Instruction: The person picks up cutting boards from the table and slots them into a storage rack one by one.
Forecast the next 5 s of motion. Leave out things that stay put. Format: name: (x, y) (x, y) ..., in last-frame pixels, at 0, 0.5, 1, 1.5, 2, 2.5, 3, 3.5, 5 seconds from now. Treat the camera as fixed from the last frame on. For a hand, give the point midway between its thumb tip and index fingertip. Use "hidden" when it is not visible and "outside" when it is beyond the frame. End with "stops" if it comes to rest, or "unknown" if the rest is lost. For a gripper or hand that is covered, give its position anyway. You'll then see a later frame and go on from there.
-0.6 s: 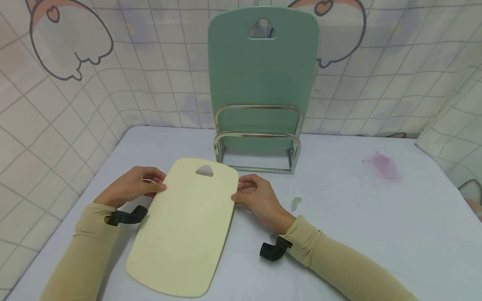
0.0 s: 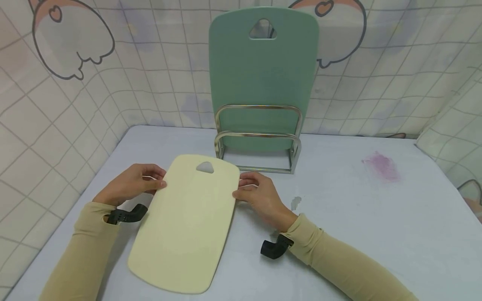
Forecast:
cream cutting board: (187, 221) (188, 219) (189, 217) (190, 215) (190, 214) (190, 211) (192, 208) (195, 206) (194, 202)
left hand: (170, 180) (169, 178) (169, 176) (168, 175) (167, 174) (166, 174) (167, 170) (168, 168) (165, 165)
right hand: (236, 184) (236, 181) (237, 179) (237, 178) (236, 176) (236, 174) (239, 172) (240, 170) (240, 166)

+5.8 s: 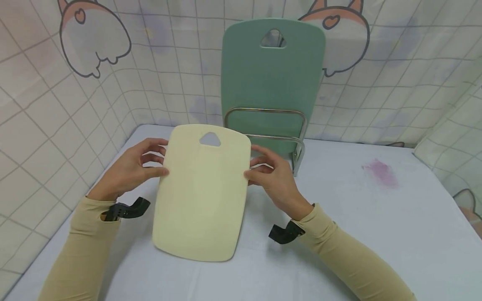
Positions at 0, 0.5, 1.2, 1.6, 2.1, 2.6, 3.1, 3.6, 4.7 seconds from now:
cream cutting board: (203, 191) (202, 187) (201, 183) (200, 176) (199, 170) (198, 162) (192, 151) (189, 144) (183, 136)
left hand: (172, 157) (169, 155) (167, 152) (164, 149) (161, 146) (158, 140) (150, 131) (145, 125) (139, 116)
right hand: (246, 159) (246, 157) (244, 153) (243, 147) (242, 142) (242, 136) (238, 124) (235, 118) (231, 110)

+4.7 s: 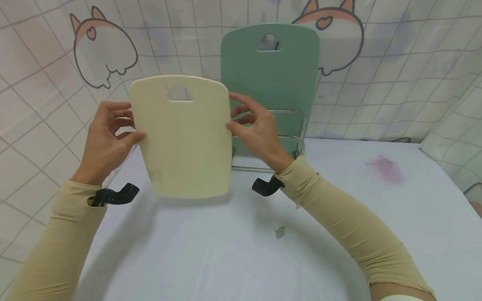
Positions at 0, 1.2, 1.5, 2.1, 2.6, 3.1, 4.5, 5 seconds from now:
cream cutting board: (185, 138) (180, 128) (178, 126) (176, 124) (175, 121) (173, 115) (180, 105) (186, 104)
left hand: (144, 122) (137, 113) (135, 112) (134, 112) (134, 110) (132, 104) (140, 96) (146, 94)
right hand: (228, 113) (225, 104) (222, 102) (219, 101) (218, 98) (215, 93) (222, 84) (227, 83)

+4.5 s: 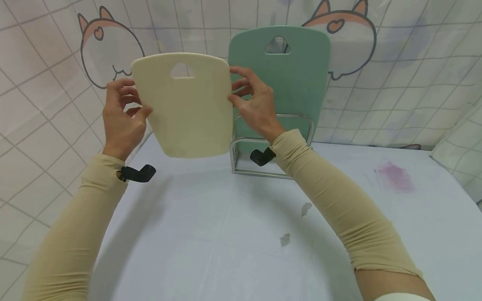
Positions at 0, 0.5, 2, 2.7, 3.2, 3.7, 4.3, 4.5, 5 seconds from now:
cream cutting board: (187, 107) (193, 106) (212, 103) (222, 104) (227, 104) (233, 104) (239, 104) (242, 104) (247, 104)
left hand: (146, 97) (153, 96) (174, 93) (185, 92) (190, 93) (196, 93) (202, 92) (204, 92) (209, 93)
right hand: (229, 87) (234, 85) (255, 83) (264, 84) (269, 84) (275, 85) (282, 85) (284, 85) (290, 86)

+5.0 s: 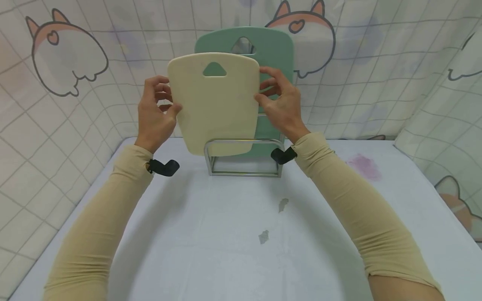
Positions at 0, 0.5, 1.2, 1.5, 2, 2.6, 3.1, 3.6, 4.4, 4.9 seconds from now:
cream cutting board: (215, 105) (220, 106) (227, 108) (230, 108) (233, 109) (237, 111) (238, 113) (240, 115) (243, 120) (244, 124)
left hand: (176, 95) (181, 96) (187, 97) (190, 98) (193, 98) (198, 100) (200, 102) (202, 104) (206, 107) (208, 110)
right hand: (256, 86) (261, 86) (267, 87) (270, 87) (273, 88) (276, 89) (278, 91) (279, 93) (281, 99) (281, 102)

